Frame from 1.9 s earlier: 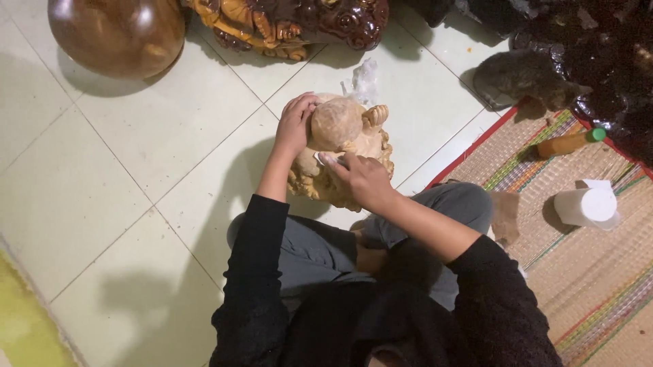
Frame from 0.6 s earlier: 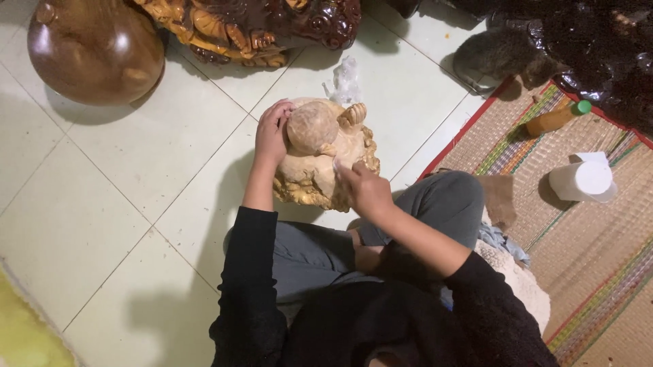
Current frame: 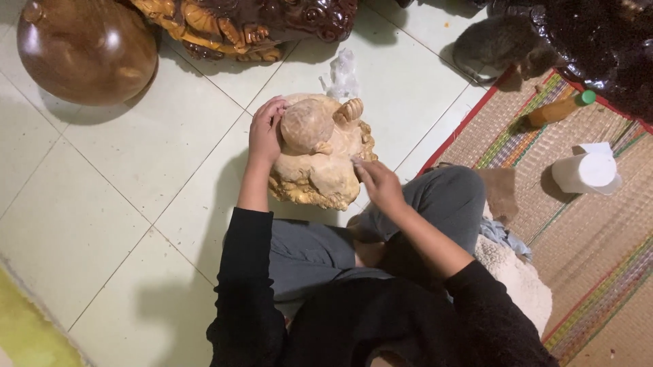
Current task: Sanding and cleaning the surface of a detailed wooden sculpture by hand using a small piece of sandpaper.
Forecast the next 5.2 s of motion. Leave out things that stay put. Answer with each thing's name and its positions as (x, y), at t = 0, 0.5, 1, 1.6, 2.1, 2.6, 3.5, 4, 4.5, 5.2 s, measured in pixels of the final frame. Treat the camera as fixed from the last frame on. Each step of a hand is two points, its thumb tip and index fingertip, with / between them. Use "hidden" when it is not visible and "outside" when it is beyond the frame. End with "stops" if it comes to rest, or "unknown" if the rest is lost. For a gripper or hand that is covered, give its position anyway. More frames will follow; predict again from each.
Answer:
small folded piece of sandpaper: (356, 162) (355, 159) (343, 186) (350, 186) (351, 184) (344, 185) (348, 192) (338, 183) (324, 145) (326, 134)
right hand: (357, 169)/(354, 163) (362, 170)/(357, 164) (351, 198)/(343, 186) (355, 197)/(349, 184) (356, 194)/(351, 183) (352, 195)/(341, 179) (358, 201)/(347, 188) (346, 195)/(340, 181) (323, 164)/(320, 142) (321, 149)/(321, 133)

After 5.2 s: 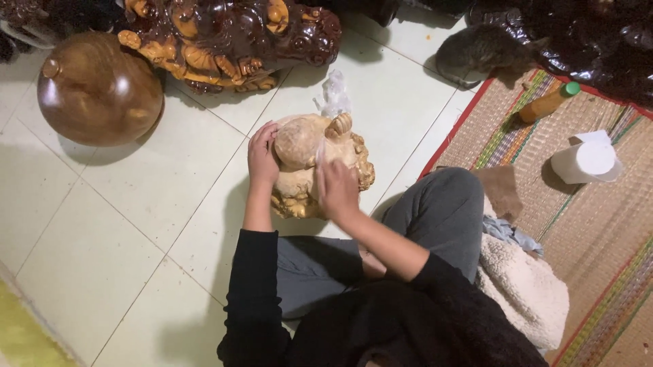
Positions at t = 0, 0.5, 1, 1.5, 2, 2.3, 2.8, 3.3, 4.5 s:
small folded piece of sandpaper: (320, 154) (323, 150) (341, 151) (320, 154) (324, 159) (317, 160) (326, 157) (328, 163) (317, 164)
right hand: (317, 168)/(316, 153) (320, 164)/(321, 145) (349, 161)/(338, 153) (318, 158)/(317, 155) (316, 162)/(319, 161) (314, 156)/(312, 160) (322, 157)/(322, 160) (329, 160)/(326, 162) (327, 172)/(327, 169)

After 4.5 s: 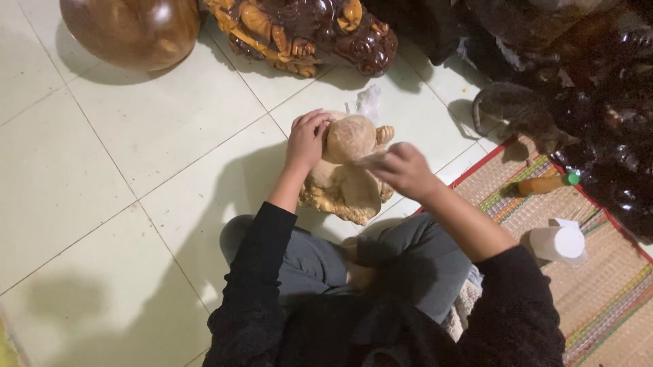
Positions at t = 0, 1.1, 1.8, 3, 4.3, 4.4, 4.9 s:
pale unvarnished wooden sculpture: (346, 168) (346, 169) (342, 170) (351, 161) (357, 161) (357, 161) (362, 160)
small folded piece of sandpaper: (362, 161) (364, 159) (361, 130) (400, 139) (383, 175) stops
left hand: (325, 125)/(332, 119) (325, 128)/(331, 121) (326, 129)/(331, 122) (313, 174)/(316, 161) (358, 140)/(349, 121) (359, 140)/(348, 126) (363, 139)/(348, 129)
right hand: (370, 172)/(368, 170) (365, 164)/(368, 164) (361, 142)/(358, 138) (400, 139)/(397, 138) (379, 189)/(383, 173) stops

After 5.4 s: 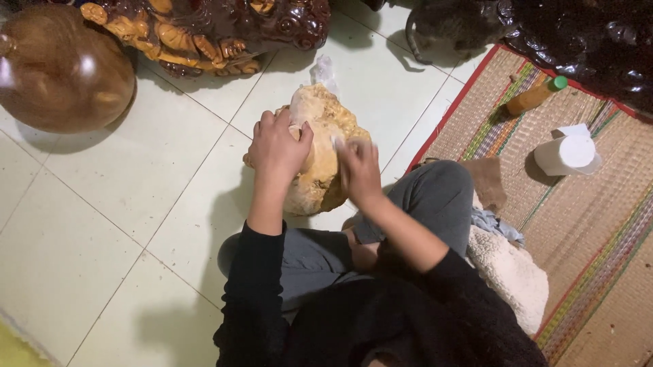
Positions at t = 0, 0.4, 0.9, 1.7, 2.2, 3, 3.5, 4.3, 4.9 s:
small folded piece of sandpaper: (336, 143) (335, 157) (332, 148) (309, 171) (311, 134) (300, 121) (301, 123) (315, 158) (310, 141)
left hand: (306, 128)/(290, 122) (307, 128)/(290, 120) (303, 125)/(290, 127) (287, 121)/(293, 125) (287, 121)/(296, 122) (281, 123)/(291, 123) stops
right hand: (338, 152)/(333, 138) (339, 167)/(332, 154) (335, 158)/(328, 143) (308, 187)/(304, 164) (313, 154)/(310, 129) (309, 133)/(297, 120) (308, 141)/(298, 121) (330, 171)/(315, 156) (322, 163)/(309, 140)

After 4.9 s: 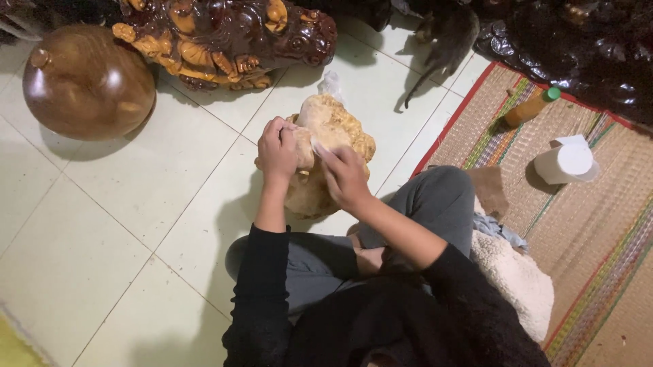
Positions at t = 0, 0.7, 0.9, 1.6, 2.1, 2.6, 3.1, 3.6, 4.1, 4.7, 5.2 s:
small folded piece of sandpaper: (316, 145) (304, 139) (316, 176) (326, 169) (335, 175) (340, 174) (320, 166) (314, 154) (312, 163) (316, 161) (312, 169)
right hand: (326, 166)/(315, 143) (308, 163)/(298, 141) (323, 190)/(309, 177) (330, 186)/(317, 167) (341, 191)/(327, 172) (342, 188)/(332, 168) (323, 180)/(310, 163) (321, 173)/(309, 154) (316, 174)/(301, 160) (327, 176)/(313, 164) (325, 181)/(311, 169)

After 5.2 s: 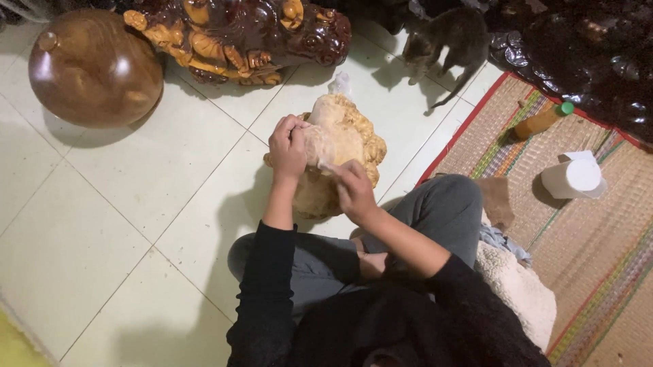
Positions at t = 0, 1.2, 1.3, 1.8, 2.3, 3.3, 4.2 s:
small folded piece of sandpaper: (325, 165) (316, 125) (311, 122) (343, 152) (347, 160) (360, 119) (363, 156)
left hand: (298, 129)/(309, 129) (300, 130)/(308, 130) (299, 129)/(308, 130) (299, 127)/(309, 127) (298, 129)/(308, 130) (301, 131)/(303, 129) (317, 134)/(307, 130)
right hand: (337, 178)/(325, 165) (324, 141)/(315, 126) (322, 132)/(310, 120) (350, 166)/(337, 152) (353, 173)/(341, 157) (367, 132)/(358, 120) (368, 165)/(362, 153)

